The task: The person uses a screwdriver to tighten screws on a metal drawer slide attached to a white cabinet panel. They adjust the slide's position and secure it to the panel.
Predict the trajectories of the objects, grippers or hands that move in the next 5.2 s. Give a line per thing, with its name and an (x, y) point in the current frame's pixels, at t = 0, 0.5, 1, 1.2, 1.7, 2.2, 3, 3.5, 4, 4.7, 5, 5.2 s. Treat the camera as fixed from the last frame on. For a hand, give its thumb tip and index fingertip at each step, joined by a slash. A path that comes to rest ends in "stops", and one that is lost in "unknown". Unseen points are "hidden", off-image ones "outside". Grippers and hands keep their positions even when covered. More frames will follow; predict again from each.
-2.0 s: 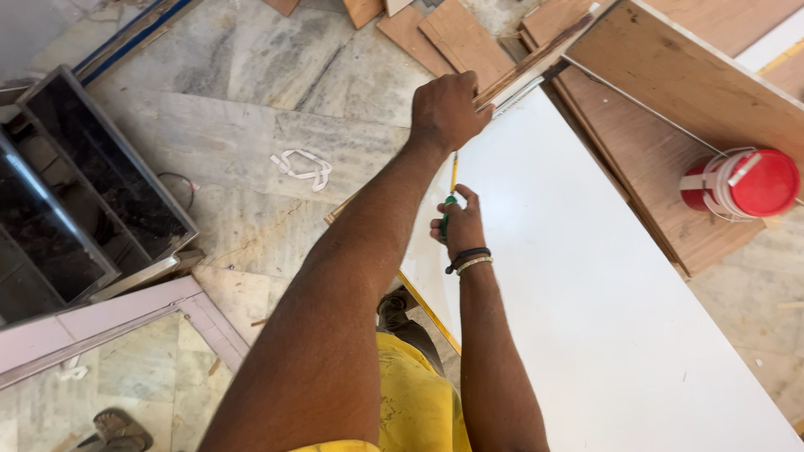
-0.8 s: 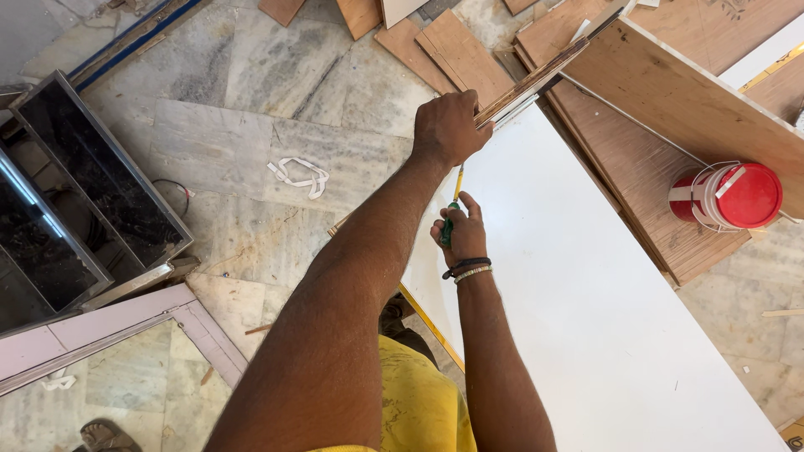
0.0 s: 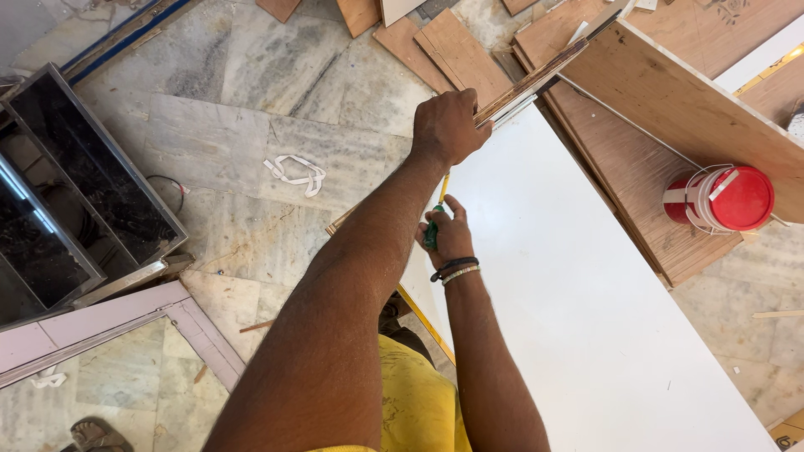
screwdriver with green handle and yellow shaft: (440, 203) (423, 232) hidden hidden hidden (456, 184) (536, 272) (515, 240) (511, 239) (532, 263) (542, 274) (542, 274)
metal drawer slide: (501, 119) (501, 119) (501, 119) (501, 119) (501, 119) (501, 119) (501, 119) (501, 119) (501, 119) (501, 119) (533, 105) (529, 105)
left hand: (490, 126)/(466, 112) (491, 130)/(467, 116) (490, 127)/(466, 114) (491, 126)/(467, 112) (493, 127)/(468, 112) (494, 129)/(471, 117) (492, 113)/(471, 97) (498, 188)/(511, 145) (503, 171)/(495, 168) (513, 178)/(505, 158) (521, 174)/(495, 158) (519, 169)/(490, 153)
right hand: (435, 212)/(444, 197) (420, 246)/(425, 224) (393, 239)/(393, 225) (365, 235)/(361, 218) (410, 220)/(408, 207) (451, 193)/(453, 179) (518, 294)/(517, 281) (499, 267)/(502, 255) (507, 273)/(510, 261) (507, 205)/(524, 181) (504, 162)/(515, 135) (504, 162)/(509, 148)

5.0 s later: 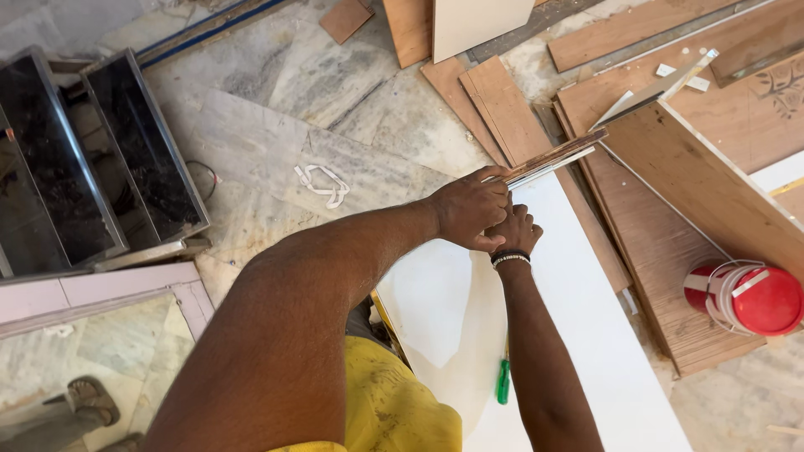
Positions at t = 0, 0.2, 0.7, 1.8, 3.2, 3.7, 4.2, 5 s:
left hand: (500, 245)/(477, 224) (498, 240)/(474, 219) (514, 231)/(484, 207) (516, 236)/(480, 212) (506, 212)/(500, 214) (513, 231)/(489, 220) (508, 232)/(485, 223) (509, 230)/(487, 216)
right hand: (493, 223)/(508, 198) (494, 222)/(501, 209) (460, 214)/(468, 198) (464, 291)/(460, 284) (518, 230)/(523, 219) (532, 192)/(551, 171) (541, 181)/(550, 172) (474, 213)/(474, 204)

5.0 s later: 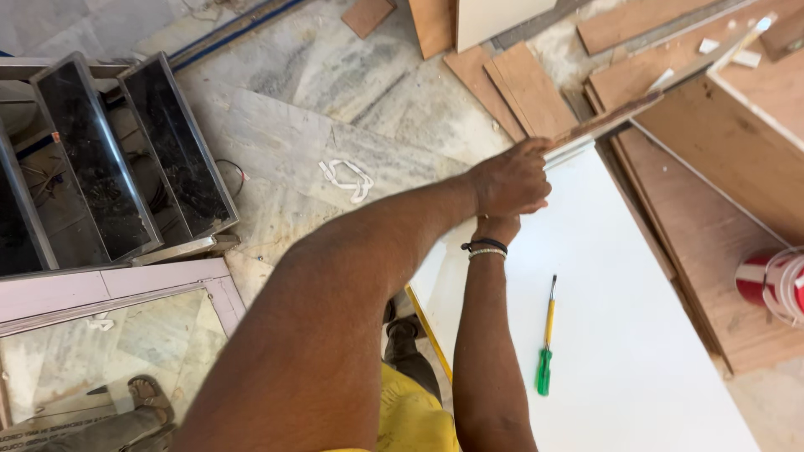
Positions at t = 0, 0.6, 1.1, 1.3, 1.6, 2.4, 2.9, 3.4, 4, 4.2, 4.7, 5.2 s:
metal drawer slide: (555, 159) (553, 169) (556, 163) (557, 162) (557, 167) (558, 165) (558, 165) (568, 160) (581, 154) (604, 145) (622, 149) (555, 228)
left hand: (544, 205)/(520, 192) (542, 207)/(518, 200) (542, 199)/(515, 194) (542, 199)/(517, 195) (541, 204)/(518, 197) (549, 205)/(523, 194) (548, 227)/(526, 196) (553, 208)/(528, 199) (569, 213)/(551, 196) (580, 201)/(560, 184) (577, 204)/(556, 192) (544, 192)/(536, 175)
right hand: (504, 195)/(503, 187) (448, 232)/(449, 222) (459, 227)/(479, 202) (445, 239)/(465, 211) (426, 248)/(447, 220) (453, 268)/(448, 263) (549, 238)/(534, 232) (501, 250)/(494, 240) (520, 200)/(512, 197) (572, 173)/(559, 168) (637, 171)/(618, 169) (543, 334)/(577, 335)

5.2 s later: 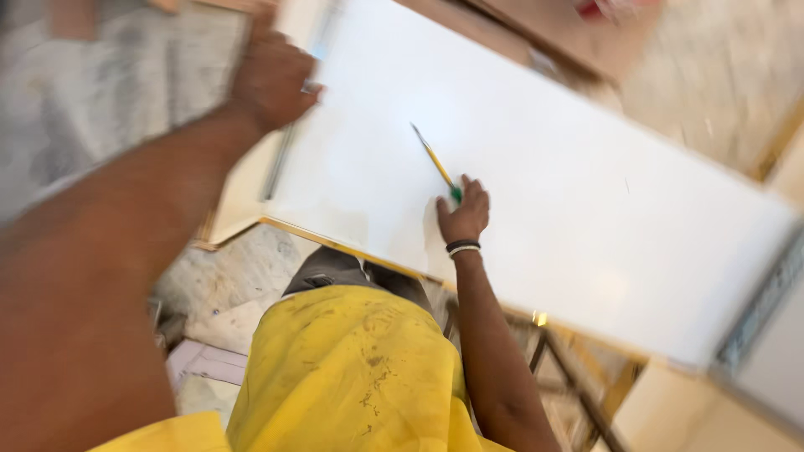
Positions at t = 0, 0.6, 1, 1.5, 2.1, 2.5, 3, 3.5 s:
screwdriver with green handle and yellow shaft: (440, 167) (440, 167) (397, 196) (488, 285) (522, 258) (532, 228) (551, 185) (579, 168)
left hand: (319, 90)/(300, 82) (429, 220)/(393, 220) (414, 215)/(387, 214) (476, 298)/(462, 286) (522, 292)/(497, 290) (436, 218)/(425, 185) (494, 237)/(436, 175) (517, 229)/(471, 161)
right hand: (441, 199)/(465, 176) (480, 319)/(491, 306) (467, 318)/(472, 301) (457, 311)/(476, 287) (510, 279)/(511, 262) (533, 261)/(535, 245) (561, 215)/(565, 200) (581, 198)/(590, 186)

